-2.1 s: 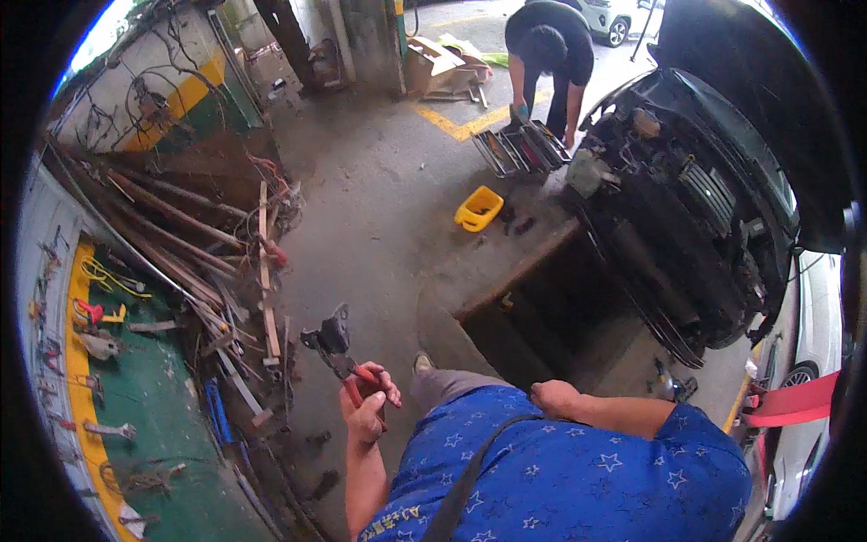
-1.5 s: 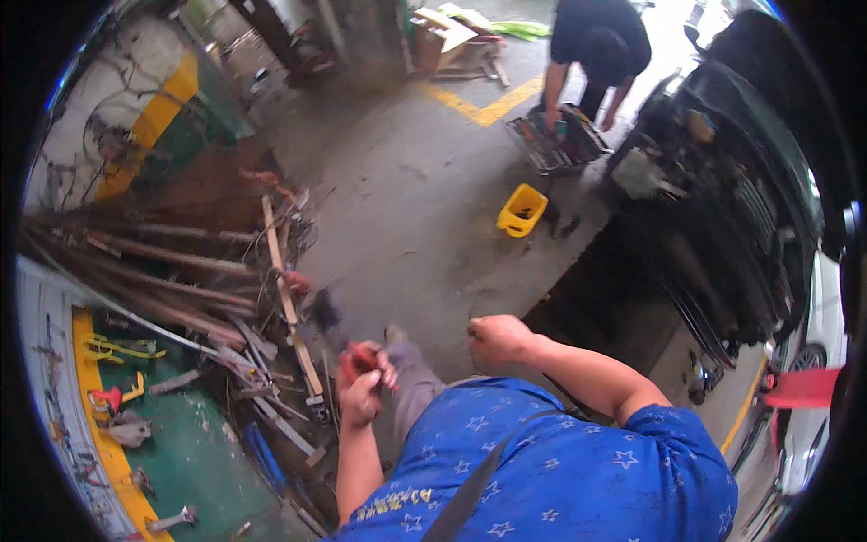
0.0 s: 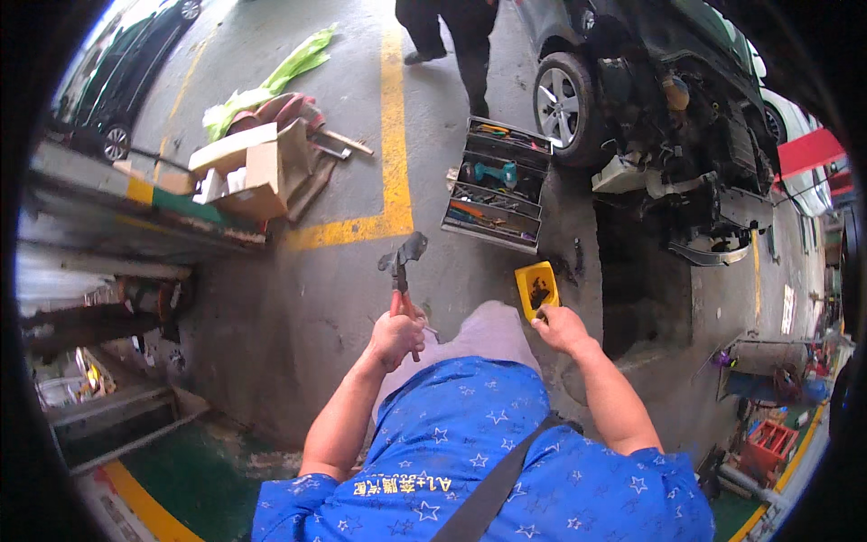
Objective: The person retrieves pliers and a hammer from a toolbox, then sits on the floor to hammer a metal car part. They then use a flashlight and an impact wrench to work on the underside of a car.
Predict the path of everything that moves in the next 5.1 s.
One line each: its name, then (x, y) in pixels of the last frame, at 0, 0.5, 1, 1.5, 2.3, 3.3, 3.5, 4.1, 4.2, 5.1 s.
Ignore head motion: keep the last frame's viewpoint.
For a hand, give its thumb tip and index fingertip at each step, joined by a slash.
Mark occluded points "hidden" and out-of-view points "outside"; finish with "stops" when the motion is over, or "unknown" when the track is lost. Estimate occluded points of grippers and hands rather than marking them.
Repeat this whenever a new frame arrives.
red-handled pliers: (401, 289) (437, 170) (468, 133) (458, 111) (496, 120) (446, 115) (467, 86) (632, 285) (641, 312) (744, 412)
black metal bracket: (406, 249) (445, 145) (475, 112) (468, 95) (508, 99) (465, 102) (491, 75) (676, 285) (680, 313) (758, 408)
metal hammer: hidden hidden hidden hidden hidden (489, 193) (485, 212) (480, 380) (478, 405) (652, 526)
left hand: (415, 326)/(419, 314) (447, 190)/(449, 186) (474, 146)/(478, 144) (464, 124)/(466, 126) (496, 137)/(503, 132) (444, 130)/(451, 124) (454, 102)/(465, 99) (605, 317)/(621, 316) (609, 346)/(627, 339) (731, 426)/(733, 424)
right hand: (535, 322)/(543, 318) (510, 229)/(515, 234) (518, 182)/(518, 189) (518, 180)/(515, 188) (504, 188)/(510, 190) (469, 191)/(455, 199) (456, 212)/(444, 232) (446, 370)/(427, 376) (459, 397)/(437, 398) (653, 508)/(646, 510)

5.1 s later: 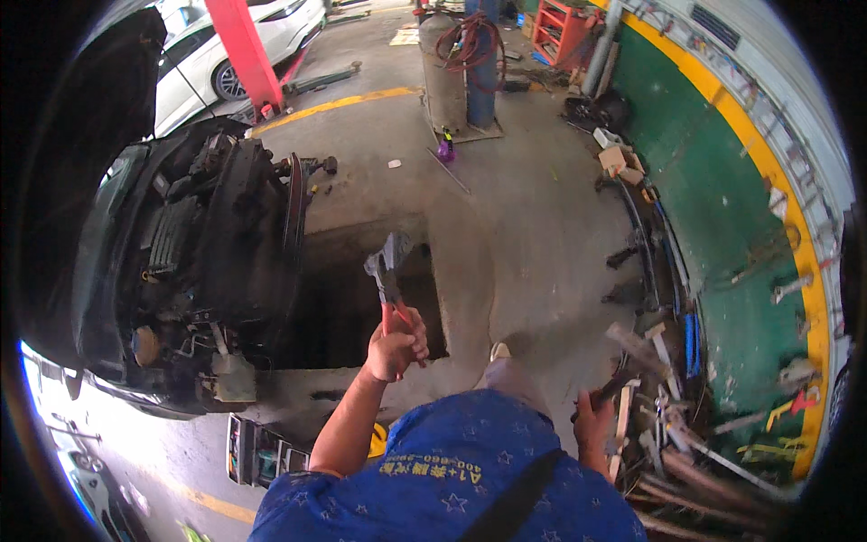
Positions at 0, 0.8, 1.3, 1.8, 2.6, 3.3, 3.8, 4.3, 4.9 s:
red-handled pliers: (392, 304) (367, 143) (342, 99) (327, 63) (326, 35) (331, 31) (352, 48) (362, 75) (360, 75)
black metal bracket: (390, 255) (353, 119) (333, 87) (329, 55) (326, 31) (328, 30) (346, 50) (356, 76) (353, 73)
metal hammer: (619, 377) (499, 110) (449, 68) (402, 36) (391, 19) (373, 3) (368, 15) (371, 42) (355, 58)
left hand: (411, 342)/(416, 321) (394, 150)/(387, 145) (357, 100)/(356, 100) (336, 63)/(336, 64) (332, 35)/(332, 37) (337, 29)/(338, 30) (358, 44)/(358, 46) (367, 73)/(366, 74) (365, 73)/(365, 73)
right hand: (580, 394)/(583, 398) (490, 129)/(488, 137) (440, 79)/(444, 82) (396, 45)/(399, 46) (384, 24)/(386, 26) (372, 7)/(374, 7) (372, 15)/(374, 14) (378, 42)/(379, 41) (359, 56)/(360, 57)

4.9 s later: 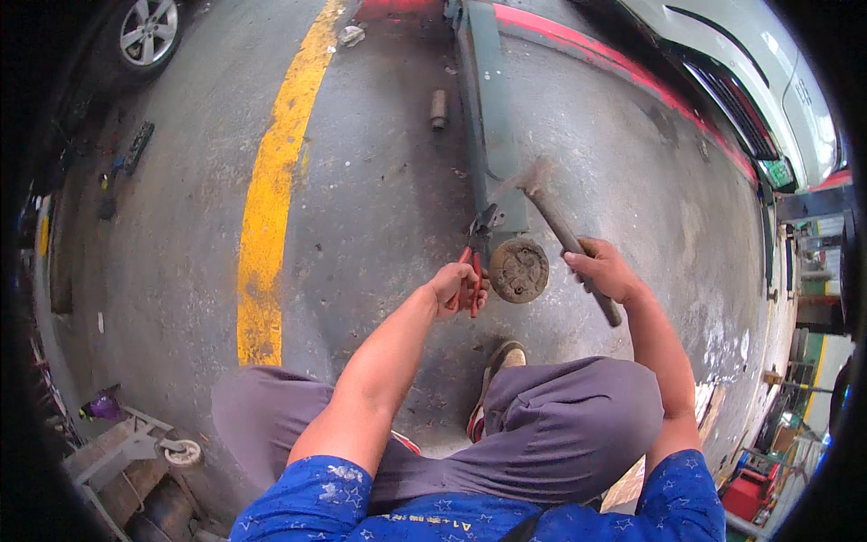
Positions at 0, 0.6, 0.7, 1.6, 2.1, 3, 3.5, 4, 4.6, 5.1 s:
red-handled pliers: (471, 252) (472, 252) (472, 253) (473, 254) (479, 252) (481, 211) (486, 231) (492, 248) (492, 238) (504, 242)
black metal bracket: (488, 217) (480, 221) (479, 221) (484, 221) (490, 218) (491, 178) (499, 197) (500, 218) (504, 207) (517, 215)
metal hammer: (559, 228) (525, 228) (521, 230) (533, 213) (531, 211) (572, 172) (545, 199) (527, 213) (545, 151) (576, 195)
left hand: (475, 277)/(483, 276) (475, 277)/(484, 276) (475, 279)/(485, 279) (479, 280)/(482, 282) (485, 279)/(490, 279) (489, 237)/(492, 237) (490, 253)/(495, 255) (495, 245)/(499, 263) (497, 255)/(501, 262) (505, 251)/(507, 271)
right hand: (568, 255)/(571, 262) (544, 253)/(559, 265) (541, 254)/(557, 266) (552, 236)/(568, 256) (554, 231)/(572, 244) (588, 203)/(596, 231) (563, 215)/(581, 235) (550, 230)/(570, 244) (575, 178)/(591, 203) (594, 220)/(609, 239)

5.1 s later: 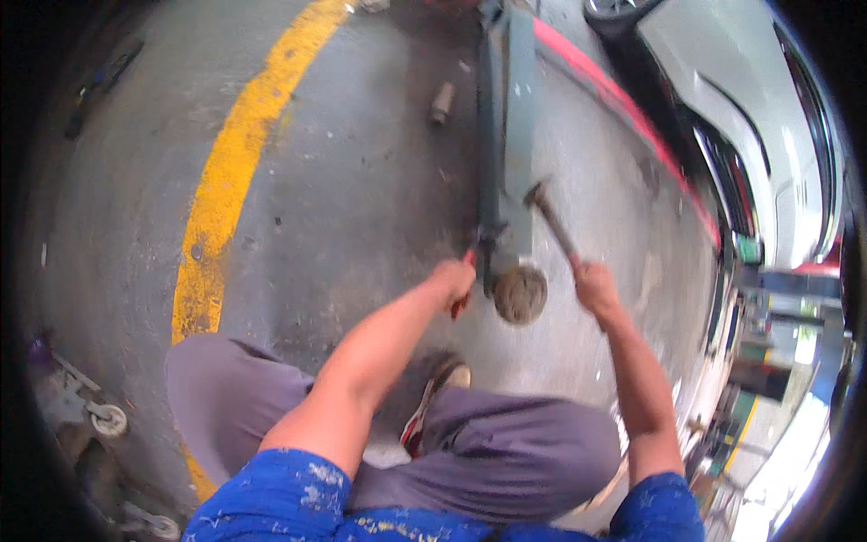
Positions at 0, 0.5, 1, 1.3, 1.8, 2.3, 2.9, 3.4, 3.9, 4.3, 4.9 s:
red-handled pliers: (470, 256) (468, 259) (468, 259) (416, 243) (378, 268) (379, 236) (445, 205) (323, 298) (243, 162) (260, 137) (307, 111)
black metal bracket: (490, 232) (490, 231) (489, 237) (431, 214) (388, 231) (390, 186) (516, 150) (478, 71) (445, 98) (361, 190) (295, 181)
metal hammer: (557, 228) (584, 182) (574, 241) (582, 271) (460, 286) (444, 300) (436, 316) stops
left hand: (469, 266)/(467, 287) (467, 280)/(469, 287) (465, 283)/(466, 294) (417, 268)/(418, 275) (389, 289)/(387, 290) (386, 267)/(392, 259) (413, 255)/(442, 258) (285, 437)/(353, 331) (265, 220)/(248, 168) (339, 254)/(302, 151) (323, 233)/(322, 212)
right hand: (569, 257)/(578, 277) (601, 220)/(601, 249) (583, 276)/(584, 295) (583, 307)/(561, 335) (465, 319)/(465, 343) (435, 325)/(439, 341) (542, 186)/(551, 141) (495, 101)/(492, 112) (472, 120)/(471, 146) (394, 184)/(437, 194) (319, 204)/(325, 183)

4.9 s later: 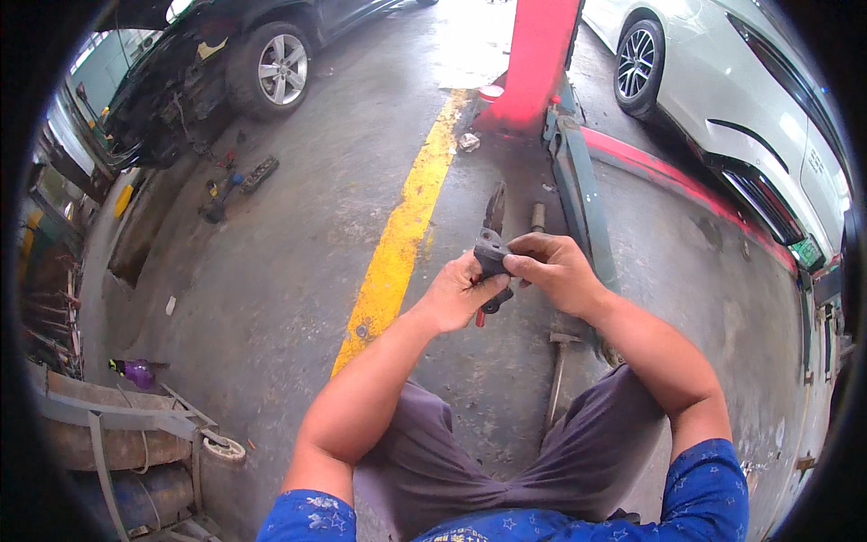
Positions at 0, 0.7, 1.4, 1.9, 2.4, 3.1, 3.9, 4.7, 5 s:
red-handled pliers: (493, 225) (426, 226) (453, 239) (451, 240) (455, 246) (482, 247) (491, 262) (417, 328) (425, 332)
black metal bracket: (492, 256) (525, 215) (527, 233) (525, 231) (533, 219) (539, 217) (540, 237) (441, 319) (446, 321)
metal hammer: (558, 377) (558, 377) (558, 377) (558, 377) (558, 377) (558, 377) (558, 377) (557, 373) (552, 341)
left hand: (505, 280)/(501, 273) (455, 245)/(423, 215) (463, 260)/(455, 242) (460, 266)/(453, 244) (467, 269)/(466, 258) (486, 281)/(484, 269) (474, 307)/(479, 292) (406, 350)/(410, 332) (417, 349)/(415, 335)
right hand: (510, 261)/(505, 258) (532, 235)/(535, 229) (543, 222)/(544, 223) (539, 226)/(542, 223) (555, 214)/(555, 211) (566, 212)/(561, 209) (577, 252)/(568, 244) (547, 405)/(557, 404) (549, 370)/(551, 373)

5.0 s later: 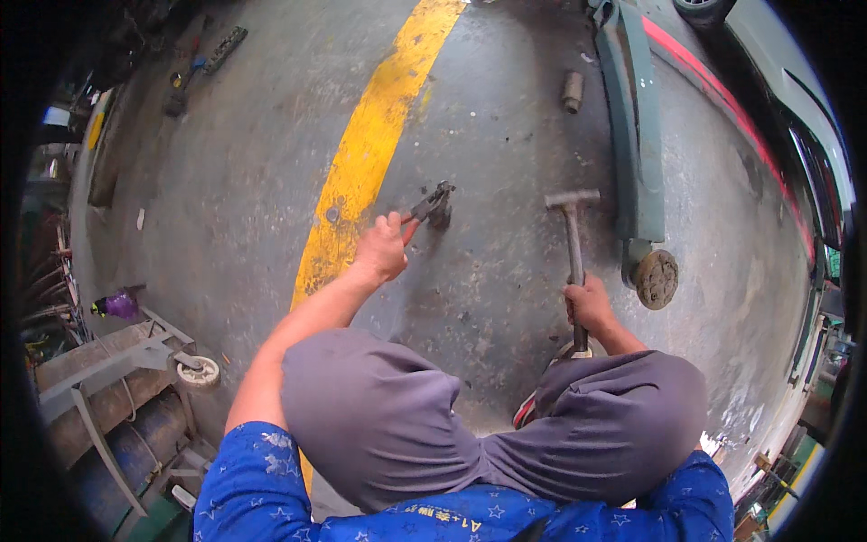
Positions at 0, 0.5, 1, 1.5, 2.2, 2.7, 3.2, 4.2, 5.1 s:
red-handled pliers: (413, 218) (411, 219) (411, 214) (415, 217) (415, 226) (406, 221) (409, 222) (386, 211) hidden
black metal bracket: (442, 205) (434, 196) (431, 196) (439, 199) (435, 207) (425, 203) (426, 203) (405, 186) hidden
metal hammer: (574, 249) (481, 235) (482, 232) (486, 231) (529, 234) (537, 224) (534, 217) (556, 240) (531, 106)
left hand: (402, 240)/(400, 221) (406, 241)/(396, 227) (409, 243)/(398, 228) (413, 237)/(400, 227) (409, 255)/(398, 234) (404, 255)/(391, 237) (406, 254)/(392, 236) (397, 237)/(384, 222) unknown
right hand: (566, 287)/(567, 290) (502, 269)/(518, 271) (512, 264)/(527, 271) (517, 265)/(530, 271) (530, 275)/(535, 279) (540, 267)/(542, 276) (530, 261)/(534, 268) (580, 279)/(595, 290) (571, 223)/(615, 233)

